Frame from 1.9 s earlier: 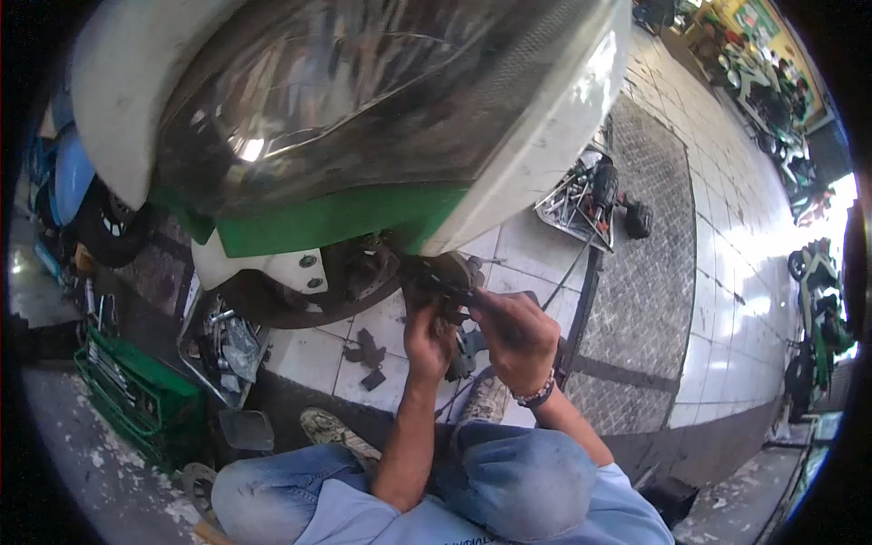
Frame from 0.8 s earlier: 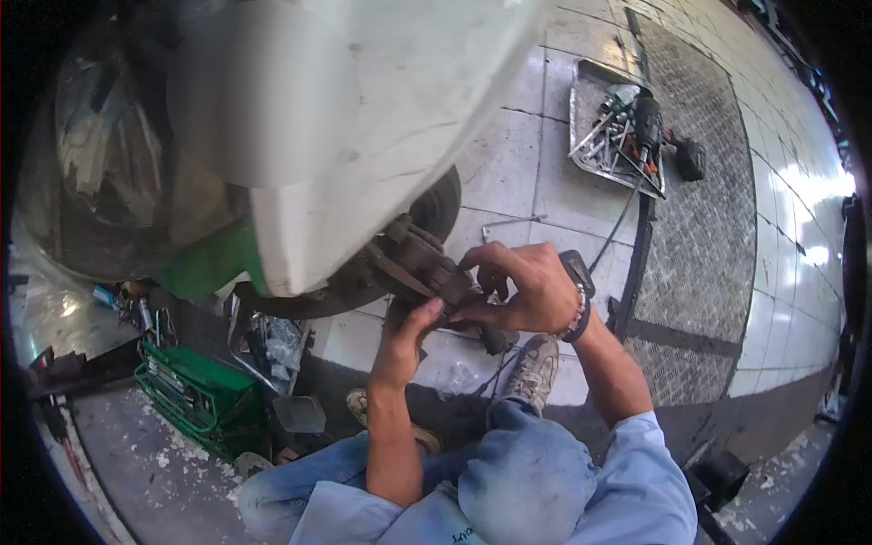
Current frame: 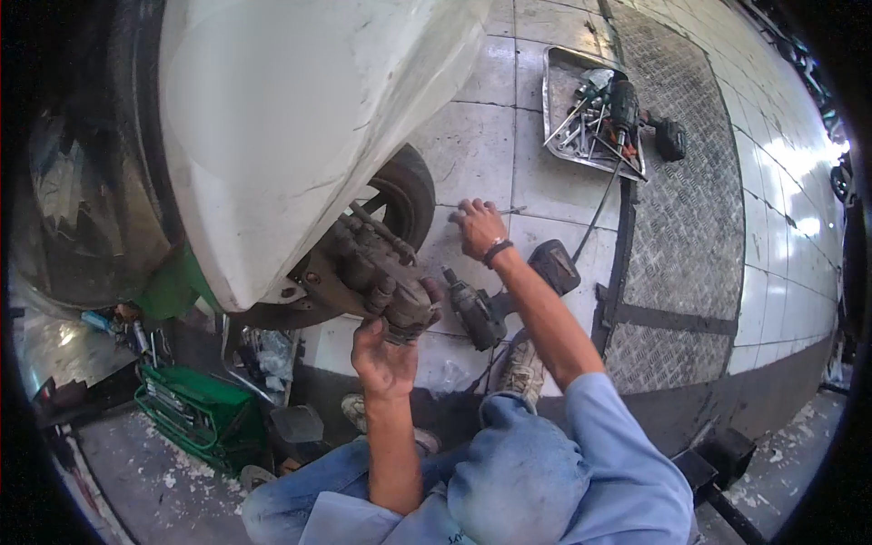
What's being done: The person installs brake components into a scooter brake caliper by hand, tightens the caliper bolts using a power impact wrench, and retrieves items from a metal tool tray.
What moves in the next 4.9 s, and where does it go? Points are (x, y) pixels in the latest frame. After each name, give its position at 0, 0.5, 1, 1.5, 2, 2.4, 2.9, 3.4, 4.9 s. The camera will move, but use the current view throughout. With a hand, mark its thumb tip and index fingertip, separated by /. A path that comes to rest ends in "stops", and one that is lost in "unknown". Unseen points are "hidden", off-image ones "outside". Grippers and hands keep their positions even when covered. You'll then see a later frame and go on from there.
L-shaped hex key: (510, 211) (486, 220) (514, 338) (382, 324) (389, 281) (384, 276) (396, 280) (387, 324) hidden
left hand: (362, 320)/(388, 274) (351, 326)/(384, 274) (355, 325)/(379, 274) (371, 324)/(382, 275) (374, 322)/(393, 272) (382, 322)/(401, 270) (392, 320)/(404, 266) (380, 324)/(393, 270) (372, 324)/(385, 271)
right hand: (468, 229)/(461, 217) (473, 240)/(468, 236) (485, 294)/(482, 279) (440, 301)/(440, 291) (436, 334)/(434, 278) (444, 326)/(444, 268) (449, 323)/(449, 267) (455, 300)/(441, 288) (472, 214)/(477, 217)

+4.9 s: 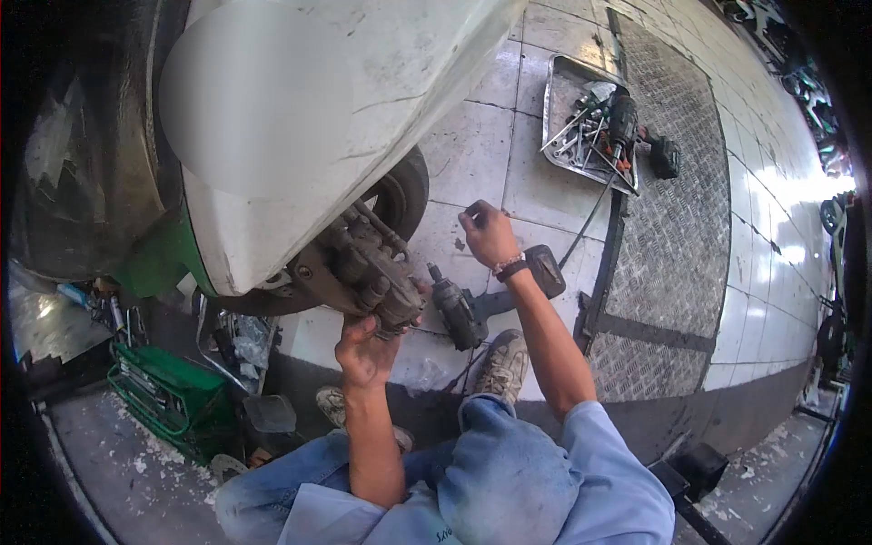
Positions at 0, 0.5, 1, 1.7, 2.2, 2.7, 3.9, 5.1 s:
L-shaped hex key: hidden hidden (492, 232) (426, 305) (417, 297) (460, 352) (388, 238) (432, 282)
left hand: (360, 317)/(375, 263) (356, 319)/(371, 270) (354, 320)/(375, 271) (342, 326)/(381, 279) (339, 330)/(359, 280) (351, 320)/(364, 276) (363, 321)/(366, 278) (366, 312)/(356, 264)
right hand: (466, 213)/(470, 216) (492, 237)/(493, 240) (483, 231)/(494, 229) (446, 302)/(437, 296) (446, 306)/(428, 289) (418, 314)/(414, 313) (420, 279)/(441, 295) (457, 283)/(446, 251)

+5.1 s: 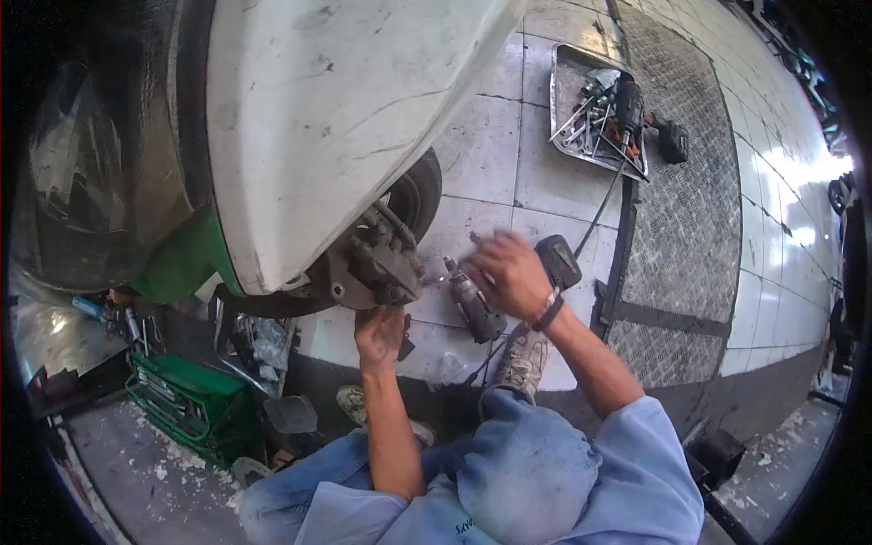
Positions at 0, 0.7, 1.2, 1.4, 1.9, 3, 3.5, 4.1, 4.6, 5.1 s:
dirty metal brake caliper: (383, 268) (379, 271) (380, 277) (376, 276) (375, 274) (377, 273) (382, 272) (371, 270) (376, 276) (368, 280)
L-shaped hex key: (450, 275) (388, 219) (442, 296) (439, 294) (470, 353) (392, 222) (451, 294) (375, 194) (455, 278) (443, 323)
left hand: (385, 308)/(373, 261) (374, 315)/(361, 277) (369, 316)/(380, 272) (368, 319)/(375, 275) (368, 314)/(373, 271) (374, 315)/(365, 279) (375, 311)/(379, 264) (365, 314)/(366, 275) (371, 311)/(377, 269) (353, 327)/(364, 284)
right hand: (475, 276)/(462, 244) (392, 199)/(403, 201) (472, 311)/(460, 292) (465, 304)/(461, 285) (439, 294)/(446, 296) (426, 282)/(440, 275) (467, 312)/(471, 297) (394, 234)/(410, 219) (475, 248)/(490, 229) (459, 304)/(452, 290)

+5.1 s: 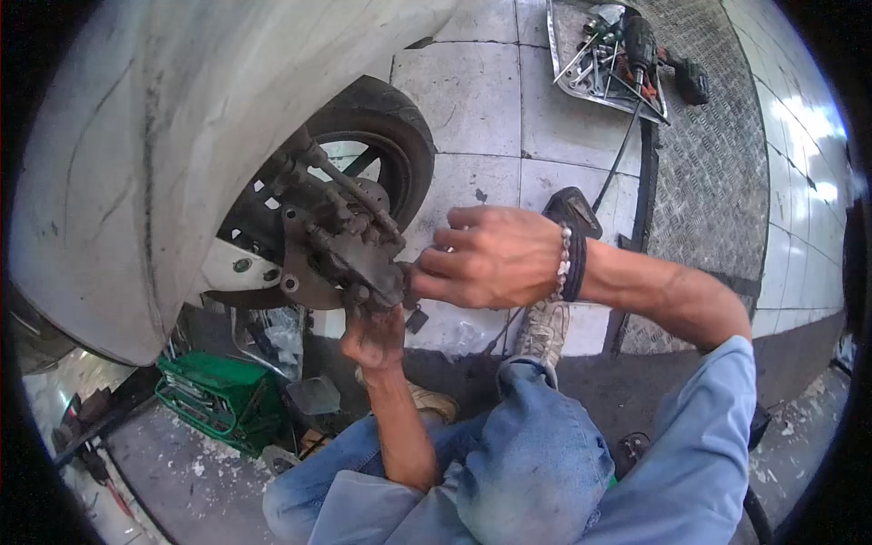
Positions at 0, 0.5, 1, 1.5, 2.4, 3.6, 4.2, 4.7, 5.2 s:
dirty metal brake caliper: (356, 263) (358, 260) (366, 258) (366, 260) (368, 259) (362, 257) (359, 246) (364, 234) (341, 250)
L-shaped hex key: (439, 306) (431, 354) (465, 300) (468, 263) (472, 189) (374, 352) (410, 180) (434, 235) hidden
left hand: (344, 316)/(352, 267) (352, 302)/(351, 256) (369, 303)/(366, 246) (363, 307)/(369, 252) (355, 305)/(375, 261) (356, 299)/(365, 254) (359, 290)/(362, 242) (387, 273)/(372, 233) (375, 281)/(361, 248)
right hand: (450, 287)/(441, 271) (412, 283)/(407, 274) (462, 244)/(468, 257) (466, 273)/(450, 258) (463, 271)/(455, 249) (445, 296)/(440, 275) (410, 241)/(429, 247) (472, 255)/(453, 229) (351, 241)/(352, 220)

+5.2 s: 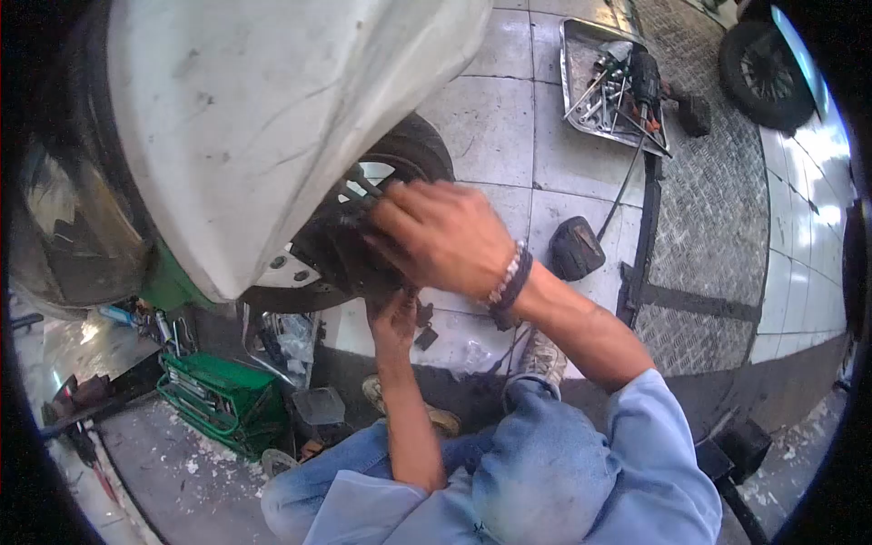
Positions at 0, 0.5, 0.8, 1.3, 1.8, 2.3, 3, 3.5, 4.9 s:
dirty metal brake caliper: (365, 262) (408, 270) (397, 272) (387, 272) (377, 268) (369, 264) (369, 263) (375, 266) (424, 273)
left hand: (395, 292)/(383, 261) (439, 287)/(401, 263) (428, 294)/(390, 261) (428, 286)/(385, 254) (410, 288)/(369, 258) (394, 276)/(366, 243) (394, 275)/(368, 245) (400, 277)/(376, 245) (388, 270)/(417, 242)
right hand: (384, 246)/(387, 228) (392, 194)/(383, 170) (410, 202)/(403, 181) (396, 268)/(399, 246) (373, 262)/(388, 251) (361, 269)/(363, 251) (361, 277)/(371, 267) (355, 284)/(361, 268) (522, 289)/(529, 243)

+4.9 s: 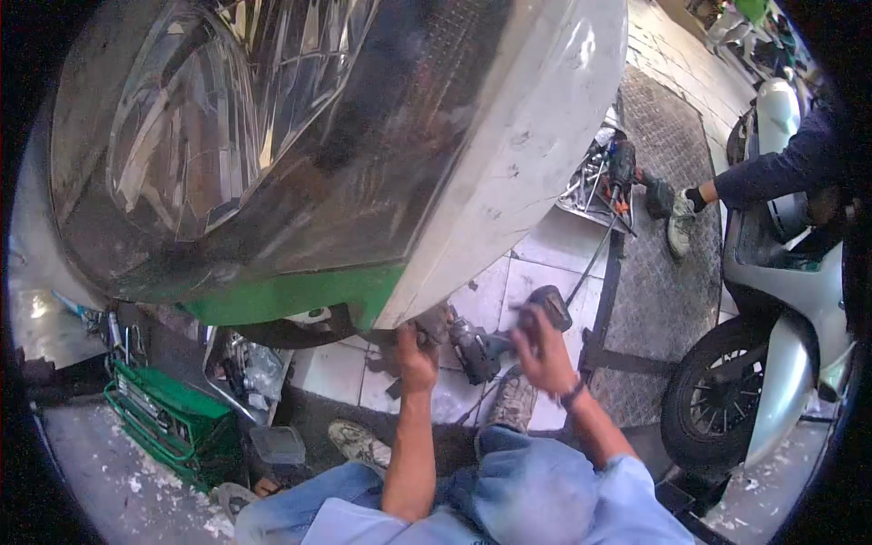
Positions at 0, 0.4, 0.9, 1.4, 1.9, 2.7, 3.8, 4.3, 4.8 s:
dirty metal brake caliper: (428, 324) (408, 289) (415, 304) (365, 280) (410, 303) (403, 301) (394, 290) (364, 270) (400, 306)
L-shaped hex key: (488, 337) (487, 330) (486, 321) (475, 327) (464, 333) (462, 322) (457, 346) (460, 336) (463, 326)
left hand: (396, 318)/(422, 296) (407, 319)/(414, 306) (399, 320)/(418, 294) (403, 328)/(405, 305) (398, 316)/(407, 296) (383, 320)/(398, 294) (383, 312)/(390, 291) (395, 314)/(401, 298) (383, 323)/(396, 299)
right hand: (511, 345)/(519, 306) (398, 382)/(398, 355) (518, 309)/(525, 281) (382, 335)/(381, 316) (500, 376)/(500, 339) (492, 301)/(510, 288) (487, 397)/(487, 358) (389, 333)/(389, 314) (496, 306)/(506, 276)

